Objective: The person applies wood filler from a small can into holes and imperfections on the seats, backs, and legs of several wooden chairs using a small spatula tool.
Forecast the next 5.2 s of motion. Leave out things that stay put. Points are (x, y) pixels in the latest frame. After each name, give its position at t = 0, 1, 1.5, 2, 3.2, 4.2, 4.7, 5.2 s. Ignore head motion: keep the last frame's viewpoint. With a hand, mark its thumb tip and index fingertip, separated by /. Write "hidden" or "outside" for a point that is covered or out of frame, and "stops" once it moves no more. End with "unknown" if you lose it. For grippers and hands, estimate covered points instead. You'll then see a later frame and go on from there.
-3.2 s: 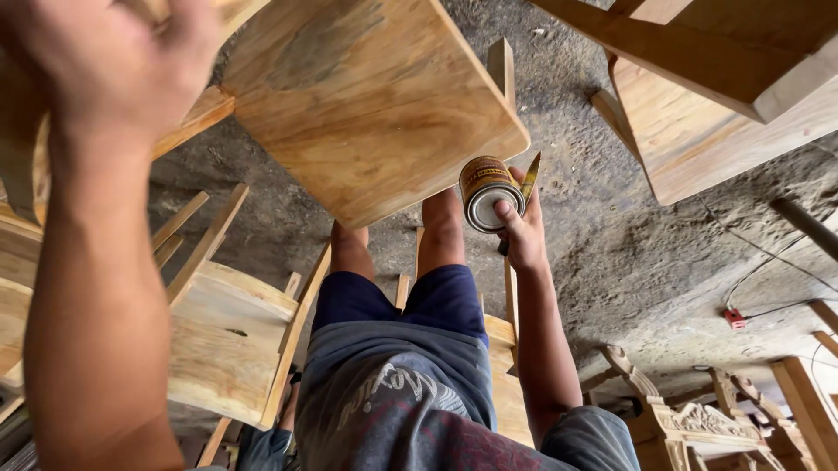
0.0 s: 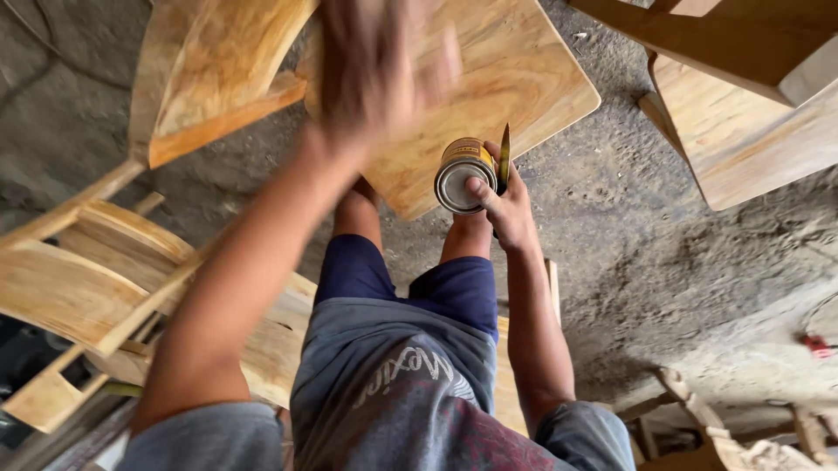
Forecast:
small yellow can of wood filler: (466, 177) (360, 90) (363, 90) (364, 92) (354, 83) (359, 78) (363, 91) (362, 96)
small dark-handled spatula: (504, 164) (453, 17) (470, 16) (465, 13) hidden hidden hidden (401, 242)
left hand: (480, 123)/(466, 45) (356, 110)/(367, 78) (354, 116)/(370, 80) (353, 119)/(371, 82) (352, 118)/(367, 78) (351, 118)/(373, 77) (350, 117)/(373, 73) (359, 126)/(370, 76)
right hand: (473, 179)/(486, 141) (454, 26)/(455, 2) (464, 0)/(464, 12) (461, 4)/(458, 1) (410, 2)/(405, 16) unknown

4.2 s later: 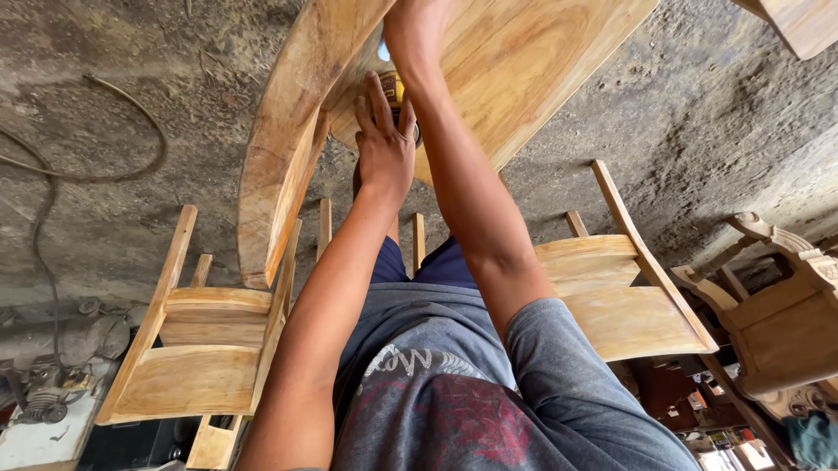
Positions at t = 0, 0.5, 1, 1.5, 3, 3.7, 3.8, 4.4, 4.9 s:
small yellow can of wood filler: (393, 97) (400, 107) (403, 114) (520, 329) (494, 412) (542, 427) (543, 425) (568, 435) (575, 419)
small dark-handled spatula: hidden hidden (486, 231) hidden (508, 429) (547, 434) (548, 430) (559, 422) (564, 438)
wooden chair with curved backrest: (609, 288) (609, 288) (609, 288) (609, 288) (609, 288) (609, 288) (609, 288) (609, 288) (585, 306)
left hand: (398, 139)/(408, 89) (394, 138)/(406, 86) (406, 142)/(408, 93) (500, 332)/(535, 328) (352, 315)/(342, 289) (438, 337)/(440, 313) (490, 365)/(506, 341) (556, 458)/(591, 449) (625, 373)/(641, 347)

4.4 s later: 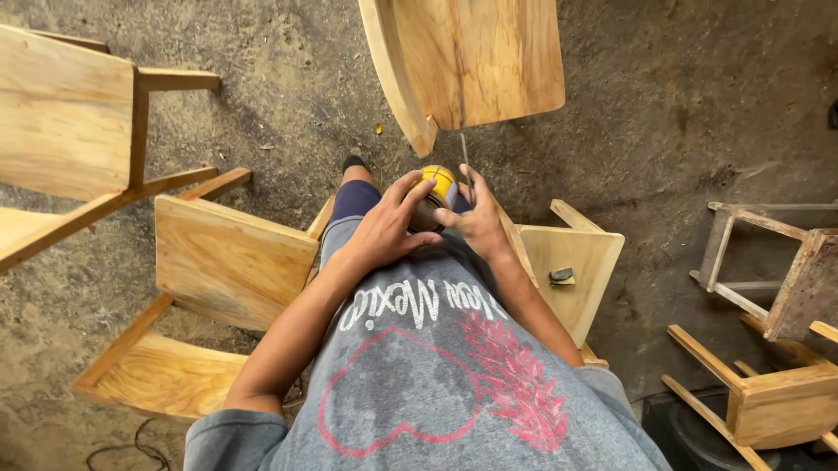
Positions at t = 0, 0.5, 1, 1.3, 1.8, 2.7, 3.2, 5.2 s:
small yellow can of wood filler: (433, 196) (463, 151) (448, 178) (449, 169) (453, 201) (536, 141) (539, 175) (449, 156)
small dark-handled spatula: (469, 177) (506, 163) (477, 203) (479, 197) (478, 233) (578, 148) (569, 181) (484, 148)
wooden chair with curved backrest: (465, 63) (453, 45) (442, 47) (436, 22) outside hidden hidden hidden
left hand: (436, 237)/(428, 176) (393, 71)/(371, 41) (390, 45)/(373, 25) outside outside unknown
right hand: (439, 213)/(463, 166) (473, 162)/(511, 155) (458, 187)/(481, 196) (456, 180)/(481, 190) (463, 214)/(485, 227) (554, 144)/(570, 138) (561, 175)/(557, 184) (455, 163)/(488, 144)

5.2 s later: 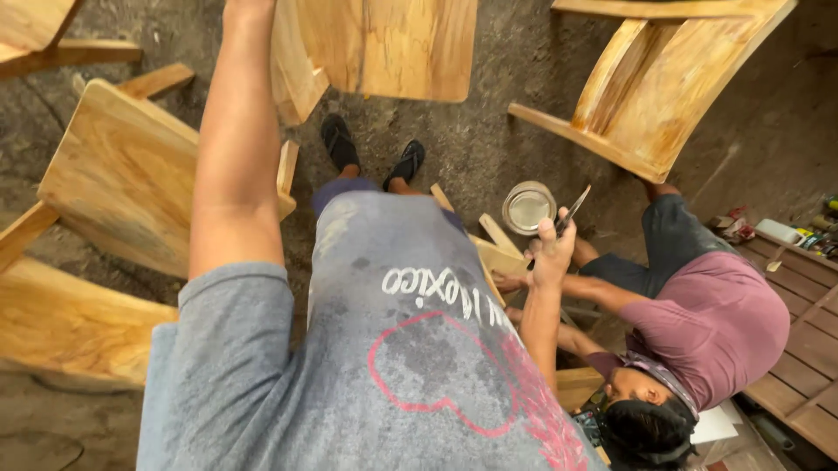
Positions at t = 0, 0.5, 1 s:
small yellow can of wood filler: (529, 208) (528, 139) outside
small dark-handled spatula: (566, 218) (576, 137) outside
right hand: (545, 223)/(560, 211) (548, 146)/(569, 127) outside

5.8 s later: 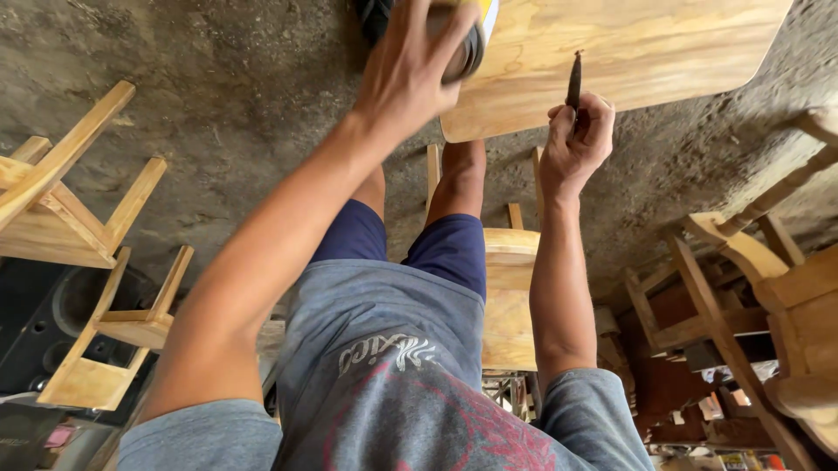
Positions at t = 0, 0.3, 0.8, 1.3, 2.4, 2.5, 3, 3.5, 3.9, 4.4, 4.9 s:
small yellow can of wood filler: hidden (446, 61) (456, 2) outside outside outside outside outside outside stops
small dark-handled spatula: (575, 89) (536, 70) outside hidden hidden hidden hidden hidden hidden hidden hidden
right hand: (566, 110)/(572, 102) (543, 85)/(546, 69) outside outside outside outside outside outside outside outside outside

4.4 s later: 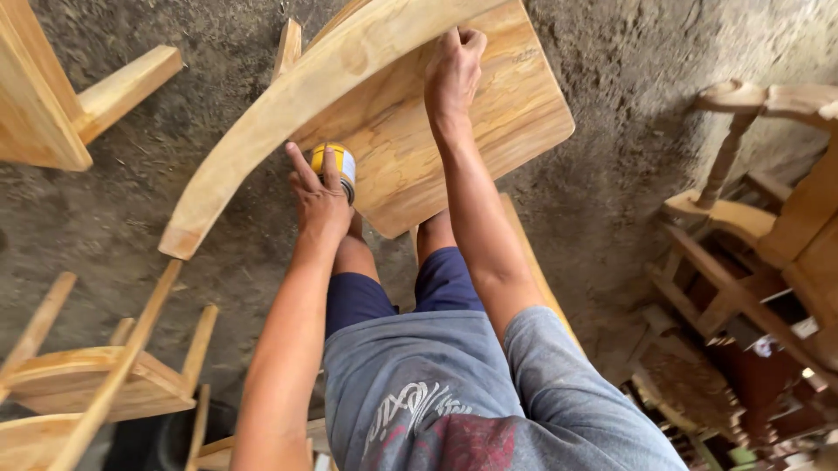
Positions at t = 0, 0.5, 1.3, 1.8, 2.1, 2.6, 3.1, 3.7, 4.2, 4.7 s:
small yellow can of wood filler: (334, 171) (335, 170) (335, 169) (335, 170) (335, 171) (336, 171) (334, 170) (336, 172) (338, 170) (383, 159)
small dark-handled spatula: hidden hidden hidden hidden hidden (452, 34) (446, 39) (438, 38) (415, 51) (474, 208)
left hand: (342, 197)/(328, 146) (349, 204)/(329, 145) (346, 207)/(329, 147) (349, 209)/(329, 146) (351, 210)/(327, 145) (350, 212)/(326, 147) (350, 210)/(327, 148) (350, 209)/(326, 148) (351, 209)/(328, 146) (388, 192)/(390, 150)
right hand: (448, 40)/(448, 25) (440, 47)/(442, 25) (456, 51)/(455, 17) (454, 40)/(446, 19) (462, 39)/(452, 11) (447, 29)/(460, 12) (439, 34)/(452, 22) (434, 38)/(441, 28) (407, 72)/(421, 48) (472, 222)/(479, 204)

